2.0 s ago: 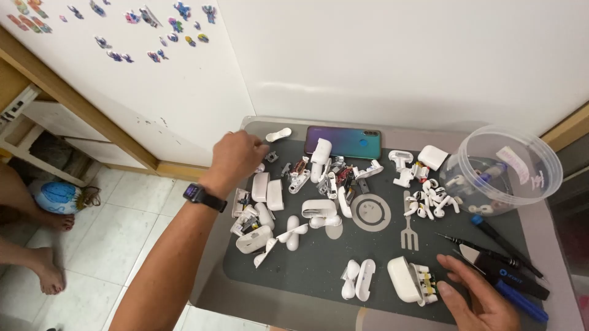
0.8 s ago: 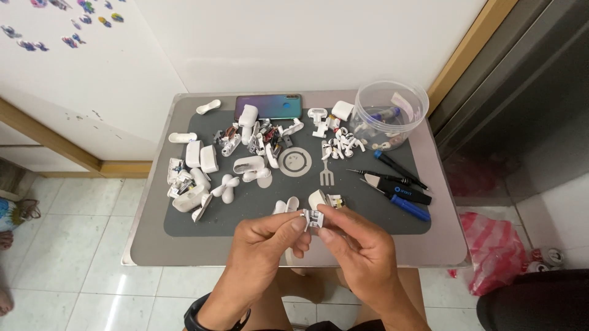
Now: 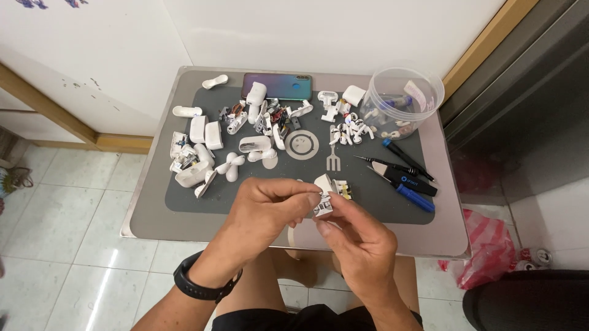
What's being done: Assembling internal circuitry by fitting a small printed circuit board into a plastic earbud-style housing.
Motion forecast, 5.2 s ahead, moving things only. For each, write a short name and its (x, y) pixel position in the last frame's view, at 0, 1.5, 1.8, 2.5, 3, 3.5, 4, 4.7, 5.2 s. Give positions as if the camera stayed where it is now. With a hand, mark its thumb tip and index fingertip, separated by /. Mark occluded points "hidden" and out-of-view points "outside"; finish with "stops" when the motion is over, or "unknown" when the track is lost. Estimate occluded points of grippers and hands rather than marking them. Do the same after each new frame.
small silver metal hinge: (322, 206) (325, 201) (328, 210) (326, 210) (325, 210) (305, 188) (306, 203) stops
left hand: (311, 201)/(320, 198) (315, 200)/(327, 193) (322, 209)/(330, 196) (315, 215)/(321, 193) (312, 209)/(319, 192) (298, 185)/(310, 171) (290, 219)/(281, 183) (312, 219)/(305, 177) (311, 217)/(310, 187)
right hand: (321, 232)/(330, 198) (336, 216)/(335, 195) (337, 214)/(340, 202) (335, 228)/(354, 196) (337, 221)/(340, 208) (382, 196)/(381, 185) (363, 193)/(366, 184) (365, 195)/(366, 188) (378, 195)/(376, 210)

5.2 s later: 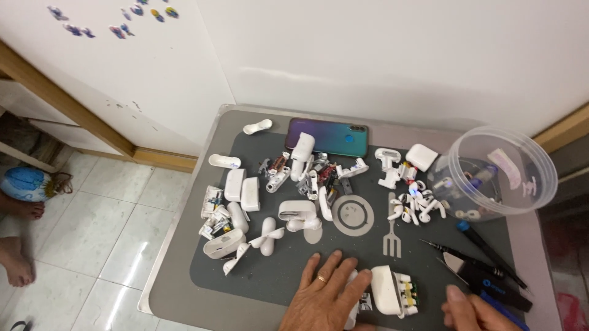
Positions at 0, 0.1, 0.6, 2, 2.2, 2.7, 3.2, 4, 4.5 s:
rounded white earbud case shell: (303, 146) (303, 146) (303, 146) (286, 138) (272, 130) stops
small dark gray hinge piece: (264, 165) (264, 165) (264, 165) (264, 165) (264, 165) hidden hidden (253, 143) (253, 161)
left hand: (367, 320)/(368, 275) (374, 327)/(367, 275) (373, 326)/(362, 268) (284, 141)/(285, 130) (270, 130)/(273, 125) (255, 160)/(264, 153) (237, 153)/(254, 148) (247, 149)/(254, 138) (243, 165)/(247, 138)
right hand: (450, 292)/(444, 307) (447, 291)/(441, 307) (442, 291)/(437, 303) (429, 292)/(425, 298) (432, 290)/(430, 298) (438, 287)/(436, 299) stops

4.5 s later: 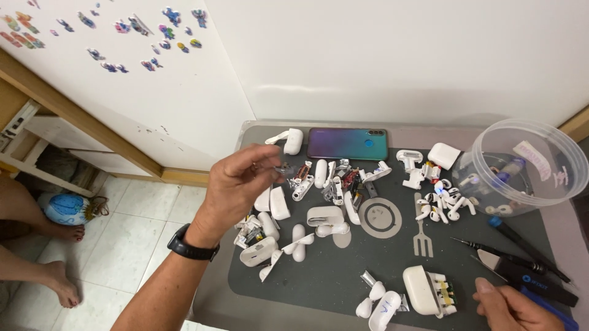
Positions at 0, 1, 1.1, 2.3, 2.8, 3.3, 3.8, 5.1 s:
white oval case lid with blue marking: (385, 311) (385, 311) (385, 311) (385, 311) (385, 311) (385, 311) (385, 311) (390, 297)
white charging case body shell: (420, 290) (420, 290) (420, 290) (420, 290) (424, 275) (439, 287) (435, 291) (435, 291)
white inner frame with green circuit board: (443, 294) (443, 294) (443, 294) (443, 294) (455, 297) (476, 302) (484, 304) (493, 312)
left hand: (275, 175)/(278, 150) (277, 157)/(284, 157) (291, 161)/(291, 163) (391, 294)/(390, 257) (421, 309)/(434, 255) (442, 320)/(447, 266) outside/(423, 277) (388, 316)/(383, 272)
right hand: (482, 285)/(481, 296) (487, 287)/(486, 302) (486, 287)/(486, 301) (458, 298)/(463, 277) (450, 322)/(448, 274) (493, 291)/(480, 279) (510, 297)/(494, 297) (519, 304)/(503, 297)

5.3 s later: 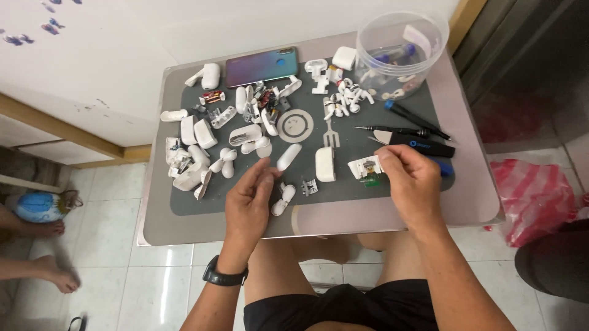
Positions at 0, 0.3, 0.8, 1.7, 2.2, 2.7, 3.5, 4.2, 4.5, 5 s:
white oval case lid with blue marking: (289, 156) (269, 149) (282, 150) (292, 151) (292, 151) (292, 151) (292, 151) (322, 262) (355, 191) (353, 181)
white inner frame with green circuit board: (365, 169) (362, 169) (354, 157) (362, 159) stops
left hand: (271, 181)/(269, 158) (250, 186)/(259, 170) (284, 157)/(279, 137) (282, 217)/(281, 198) (273, 218)/(276, 205) (252, 205)/(259, 191) (286, 174)/(278, 158) (317, 271)/(326, 247) (309, 195)/(305, 182) (319, 192)/(320, 175)
right hand: (381, 157)/(374, 157) (377, 160)/(371, 160) (361, 163)/(362, 160) (338, 209)/(340, 203) (335, 209)/(337, 189) (345, 210)/(340, 199) (336, 217)/(334, 204) (332, 267)/(324, 242) (363, 201)/(363, 174) (366, 185)/(359, 168)

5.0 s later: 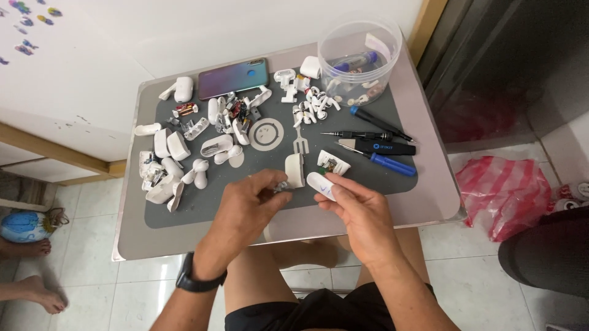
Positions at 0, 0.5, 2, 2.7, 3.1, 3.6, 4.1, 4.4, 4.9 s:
small silver metal hinge: (281, 187) (315, 189) (320, 199) (321, 199) (327, 196) (324, 196) (324, 196) (337, 194) (358, 190)
white oval case lid with blue marking: (322, 186) (323, 186) (320, 196) (321, 194) (328, 194) (330, 195) (329, 193) (342, 189) (351, 190)
left hand: (288, 199)/(289, 181) (325, 202)/(320, 180) (319, 210)/(323, 194) (318, 206)/(321, 193) (323, 201)/(328, 192) (322, 211)/(328, 189) (323, 212)/(326, 196) (339, 220)/(335, 190) (330, 217)/(327, 189)
right hand: (335, 189)/(329, 173) (335, 189)/(331, 172) (323, 212)/(324, 190) (325, 208)/(325, 187) (332, 206)/(328, 184) (332, 203)/(326, 183) (333, 201)/(327, 182) (351, 194)/(336, 180) (360, 193)/(344, 183)

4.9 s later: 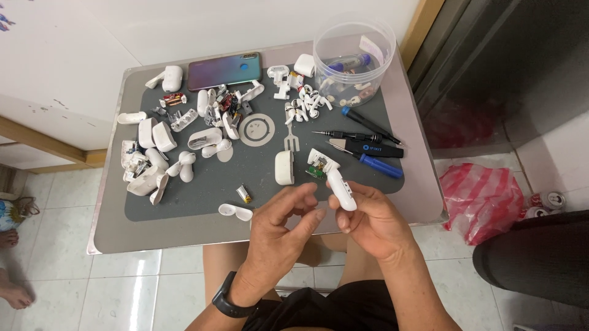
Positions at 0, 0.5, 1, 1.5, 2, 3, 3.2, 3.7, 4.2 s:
small silver metal hinge: (349, 191) (336, 182) (323, 183) (314, 193) (305, 203) (302, 199) (302, 196) hidden hidden
white oval case lid with blue marking: (341, 190) (340, 179) (324, 182) (308, 199) (311, 193) (311, 189) (313, 186) (318, 185) (326, 189)
white two-cup lid liner: (236, 211) (236, 211) (242, 215) (307, 196) (308, 189) (308, 191) (311, 188) (317, 188) (327, 190)
left hand: (321, 217)/(319, 188) (207, 203)/(203, 183) (235, 219)/(241, 211) (301, 189)/(308, 189) (295, 193)/(311, 188) (301, 192)/(307, 182) (306, 190)/(310, 178) (314, 196)/(316, 180) (323, 197)/(325, 186)
right hand: (351, 194)/(335, 184) (343, 189)/(338, 167) (316, 200)/(319, 169) (307, 217)/(303, 180) (311, 217)/(303, 183) (313, 206)/(311, 168) (316, 202)/(312, 175) (323, 196)/(321, 176) (332, 192)/(325, 187)

